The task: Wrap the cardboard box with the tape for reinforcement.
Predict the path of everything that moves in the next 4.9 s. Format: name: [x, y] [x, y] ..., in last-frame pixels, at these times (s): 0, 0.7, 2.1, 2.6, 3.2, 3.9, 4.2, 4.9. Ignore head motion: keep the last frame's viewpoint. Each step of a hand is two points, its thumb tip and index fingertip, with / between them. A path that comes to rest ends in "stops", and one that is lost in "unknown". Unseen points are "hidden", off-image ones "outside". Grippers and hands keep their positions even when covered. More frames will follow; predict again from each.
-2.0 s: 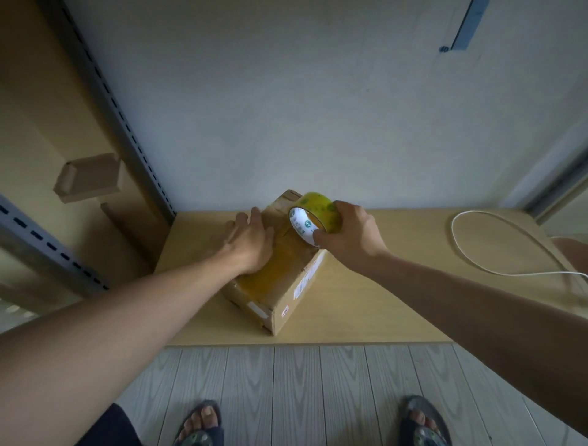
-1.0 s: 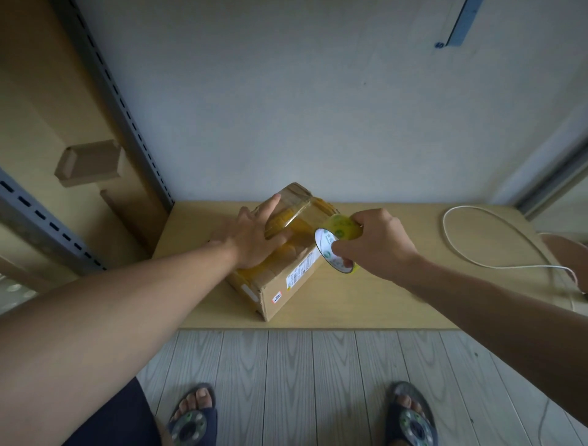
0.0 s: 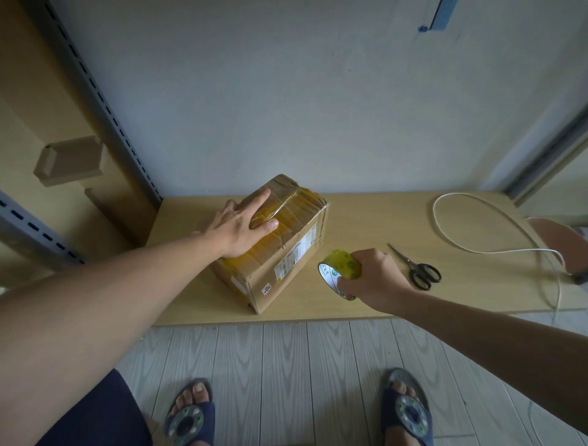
cardboard box: [271, 243] [278, 244] [294, 263] [295, 263] [298, 263] [278, 250] [243, 229] [229, 228]
yellow packing tape roll: [339, 273] [338, 234] [374, 252] [396, 283] [393, 288] [350, 247] [279, 201] [259, 182]
left hand: [281, 219]/[268, 189] [293, 235]/[275, 194] [295, 241]/[278, 209] [298, 240]/[279, 205] [350, 300]/[343, 232] [287, 241]/[286, 191] [240, 204]/[224, 177] [252, 235]/[219, 178]
right hand: [345, 287]/[351, 287] [338, 240]/[358, 240] [376, 253]/[383, 247] [396, 280]/[404, 277] [384, 291]/[401, 283] [355, 244]/[355, 231] [273, 210]/[292, 203] [252, 187]/[270, 178]

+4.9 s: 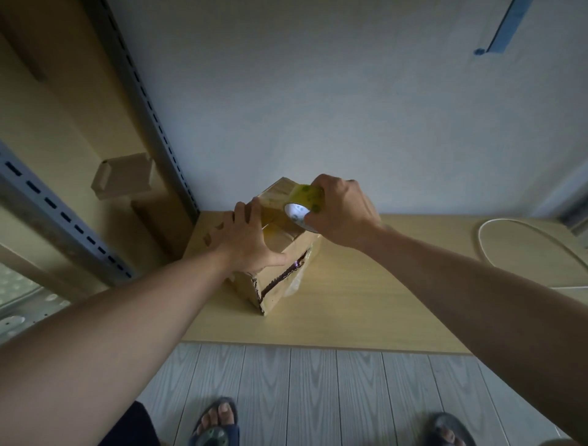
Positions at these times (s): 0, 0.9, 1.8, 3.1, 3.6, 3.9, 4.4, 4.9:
cardboard box: [268, 248] [278, 244] [284, 245] [299, 263] [303, 271] [302, 272] [302, 272] [307, 272]
yellow packing tape roll: [304, 205] [358, 245] [367, 248] [359, 254] [332, 230] [331, 230] [347, 248] [366, 271]
left hand: [292, 257]/[260, 197] [290, 260]/[270, 195] [306, 257]/[305, 209] [307, 248]/[287, 207] [297, 241]/[276, 220] [313, 257]/[285, 226] [303, 249]/[286, 224] [309, 249]/[290, 222]
right hand: [297, 210]/[315, 201] [367, 243]/[369, 242] [372, 246]/[381, 244] [368, 257]/[373, 251] [336, 249]/[343, 238] [333, 245]/[339, 232] [357, 260]/[363, 254] [370, 271]/[373, 279]

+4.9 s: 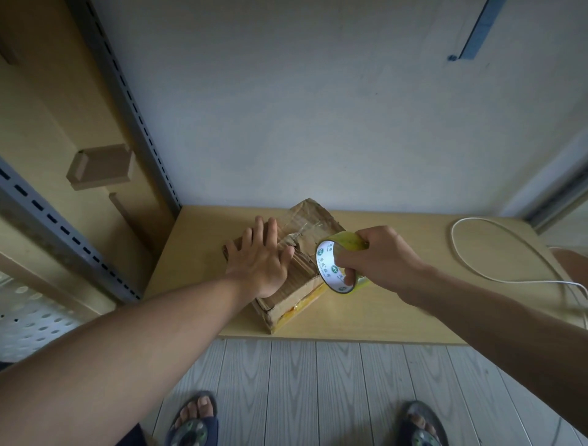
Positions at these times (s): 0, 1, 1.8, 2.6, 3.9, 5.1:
cardboard box: [287, 265] [297, 264] [300, 264] [300, 263] [291, 256] [291, 260]
yellow packing tape roll: [341, 262] [347, 306] [343, 306] [345, 302] [336, 223] [315, 218]
left hand: [289, 243]/[271, 216] [289, 242]/[272, 217] [269, 250]/[274, 241] [298, 300]/[298, 229] [298, 253]/[282, 211] [291, 235]/[290, 222]
right hand: [345, 263]/[347, 270] [353, 319]/[353, 318] [348, 318]/[347, 314] [347, 315]/[349, 312] [329, 233]/[350, 231] [320, 222]/[326, 216]

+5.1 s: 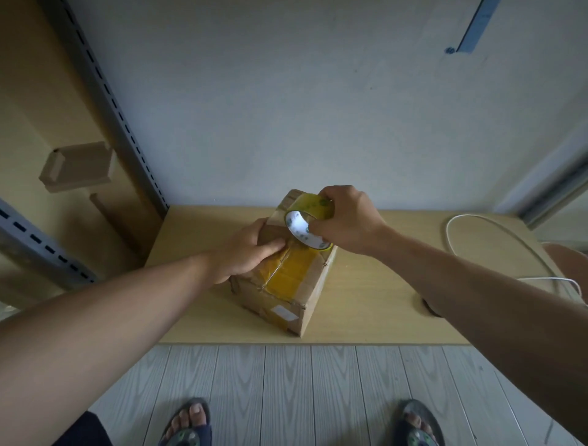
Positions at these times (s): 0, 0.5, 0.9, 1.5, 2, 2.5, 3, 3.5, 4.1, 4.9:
cardboard box: [285, 264] [291, 264] [298, 264] [299, 263] [299, 264] [304, 265] [305, 261] [311, 288] [310, 288] [321, 286]
yellow packing tape roll: [310, 221] [352, 246] [370, 271] [372, 267] [374, 270] [360, 275] [358, 268] [312, 230] [350, 257] [399, 314]
left hand: [285, 238]/[283, 223] [292, 242]/[290, 234] [297, 242]/[288, 212] [301, 245]/[292, 214] [299, 245]/[287, 212] [299, 240]/[318, 209] [320, 283]/[324, 216] [301, 265]/[300, 231] [313, 270]/[304, 225] [317, 274]/[303, 229]
right hand: [315, 225]/[321, 218] [348, 243]/[367, 242] [375, 266]/[382, 269] [371, 267]/[384, 267] [371, 271]/[384, 271] [362, 281]/[372, 280] [355, 275]/[373, 273] [316, 247]/[330, 239] [356, 264]/[371, 260] [404, 323]/[420, 321]

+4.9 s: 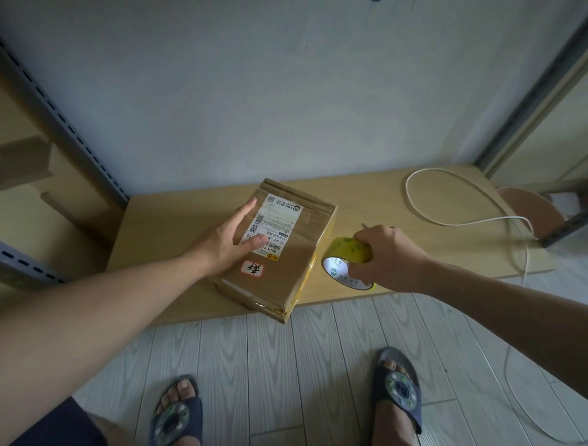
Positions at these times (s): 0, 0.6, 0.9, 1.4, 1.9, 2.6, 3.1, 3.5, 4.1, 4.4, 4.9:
cardboard box: [277, 249] [279, 248] [274, 248] [225, 221] [222, 236] [229, 225] [235, 225] [234, 224] [232, 225] [233, 225] [239, 225]
yellow packing tape roll: [347, 263] [339, 268] [334, 266] [245, 185] [211, 176] [280, 208] [299, 232] [295, 235] [293, 202] [302, 223] [304, 231]
left hand: [269, 237]/[256, 198] [279, 242]/[262, 201] [305, 285]/[291, 212] [220, 199]/[224, 187] [200, 197]/[203, 181] [203, 198]/[205, 175] [204, 199]/[208, 175] [202, 197]/[207, 174] [207, 199]/[210, 175] [206, 201]/[213, 178] [261, 240]/[240, 176]
right hand: [353, 271]/[365, 265] [336, 284]/[352, 279] [331, 279]/[346, 275] [248, 203]/[257, 181] [219, 188]/[221, 172] [287, 209]/[291, 203] [303, 233]/[312, 230] [301, 237]/[312, 233] [290, 209]/[311, 207] [308, 226]/[319, 222] [305, 236]/[319, 233]

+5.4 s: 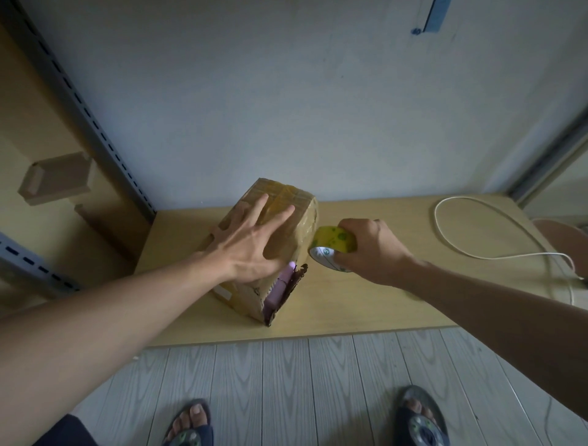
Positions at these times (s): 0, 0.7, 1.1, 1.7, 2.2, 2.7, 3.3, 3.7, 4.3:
cardboard box: [266, 250] [272, 267] [264, 269] [263, 265] [276, 266] [287, 268] stops
yellow packing tape roll: [333, 248] [280, 216] [259, 218] [296, 241] [321, 260] [343, 292] [344, 301] [340, 300] [336, 298]
left hand: [289, 266]/[293, 207] [277, 260]/[272, 219] [265, 257]/[249, 231] [264, 257]/[248, 209] [271, 261]/[260, 213] [276, 265]/[267, 216] [276, 266]/[269, 216] [273, 265]/[266, 218] [320, 310]/[294, 235]
right hand: [334, 254]/[345, 251] [287, 224]/[293, 213] [260, 222]/[265, 212] [294, 247]/[306, 237] [321, 266]/[335, 271] [354, 312]/[360, 307] [353, 316]/[357, 312] [340, 314]/[348, 308] [341, 314]/[345, 309]

